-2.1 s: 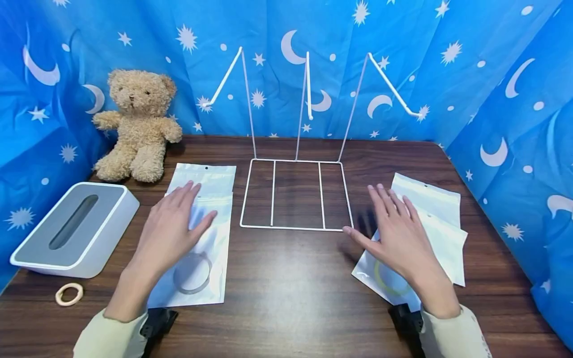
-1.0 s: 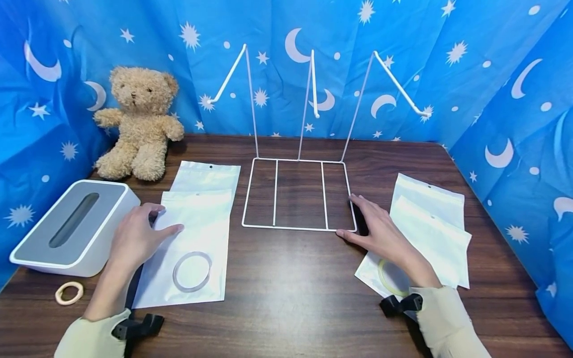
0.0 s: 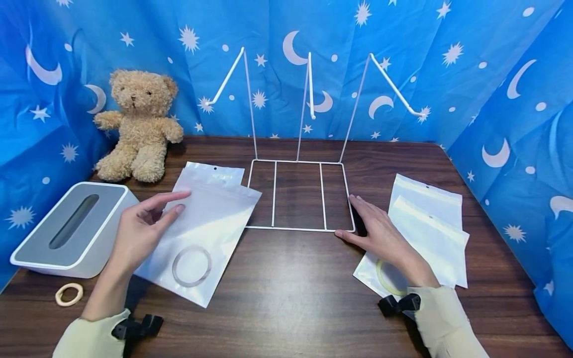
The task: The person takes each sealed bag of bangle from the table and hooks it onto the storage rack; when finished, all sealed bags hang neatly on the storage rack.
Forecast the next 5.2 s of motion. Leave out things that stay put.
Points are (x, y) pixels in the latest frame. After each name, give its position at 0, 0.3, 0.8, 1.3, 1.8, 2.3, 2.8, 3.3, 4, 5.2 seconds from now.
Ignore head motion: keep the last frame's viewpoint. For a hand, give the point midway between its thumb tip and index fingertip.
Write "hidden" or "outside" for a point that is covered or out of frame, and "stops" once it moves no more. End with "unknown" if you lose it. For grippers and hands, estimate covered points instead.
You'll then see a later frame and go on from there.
white sealed bag with gray-brown bangle: (202, 236) (211, 216) (206, 169) (216, 160) (233, 135) (246, 113) (245, 106) (244, 100) stops
white sealed bag with pinkish bangle: (213, 174) (213, 174) (213, 174) (213, 174) (213, 174) (213, 174) (213, 174) (213, 174) (213, 174) (200, 210)
left hand: (187, 200) (180, 185) (161, 147) (173, 138) (196, 111) (215, 90) (219, 94) (209, 112) (198, 198) (188, 188)

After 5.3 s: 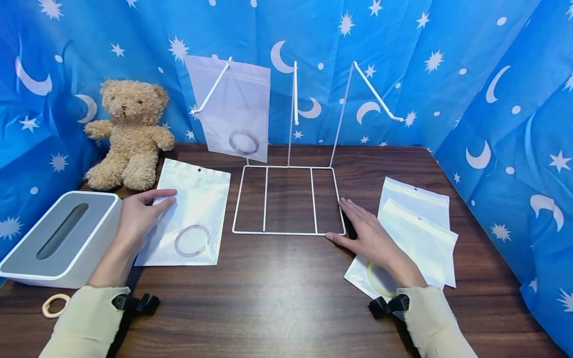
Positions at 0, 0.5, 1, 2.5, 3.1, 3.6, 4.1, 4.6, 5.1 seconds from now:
white sealed bag with pinkish bangle: (186, 214) (192, 206) (250, 206) (290, 153) (289, 126) (290, 122) (287, 115) stops
left hand: (179, 193) (181, 187) (225, 200) (267, 140) (273, 117) (276, 121) (277, 129) (244, 166) (239, 198)

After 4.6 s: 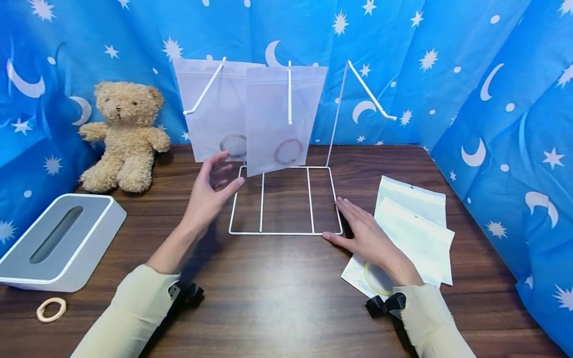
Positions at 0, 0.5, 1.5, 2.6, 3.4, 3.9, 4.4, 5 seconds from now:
white sealed bag with yellow bangle: (404, 251) (404, 251) (404, 251) (402, 252) (403, 254) (405, 254) (409, 246) (406, 215)
left hand: (240, 166) (235, 198) (241, 213) (243, 214) unknown

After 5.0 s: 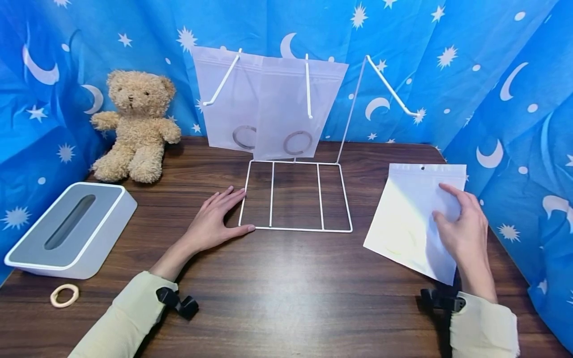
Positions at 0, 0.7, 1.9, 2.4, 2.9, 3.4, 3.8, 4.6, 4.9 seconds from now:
white sealed bag with yellow bangle: (419, 215) (416, 198) (409, 180) (401, 177) (385, 154) (365, 121) (356, 116) (356, 109) (356, 109)
right hand: (444, 198) (437, 186) (440, 174) (434, 170) (412, 145) (391, 112) (384, 110) (414, 146) (428, 184)

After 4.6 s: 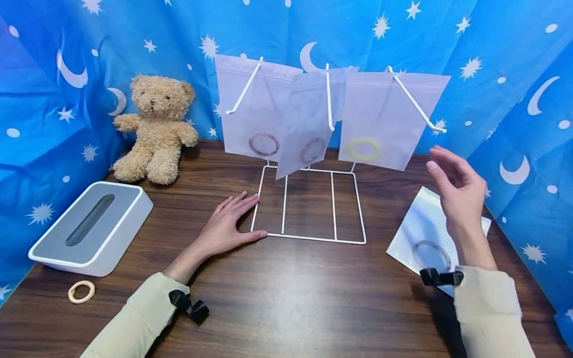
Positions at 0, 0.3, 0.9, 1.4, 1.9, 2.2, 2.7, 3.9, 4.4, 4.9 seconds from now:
white sealed bag with mottled brown bangle: (432, 241) (432, 241) (441, 243) (440, 244) (436, 242) (444, 225) (429, 235) (333, 194) (325, 179) (321, 140)
right hand: (435, 157) (448, 198) (475, 239) (468, 231) (461, 223) (473, 208) (461, 211) (369, 182) (357, 157) (349, 130)

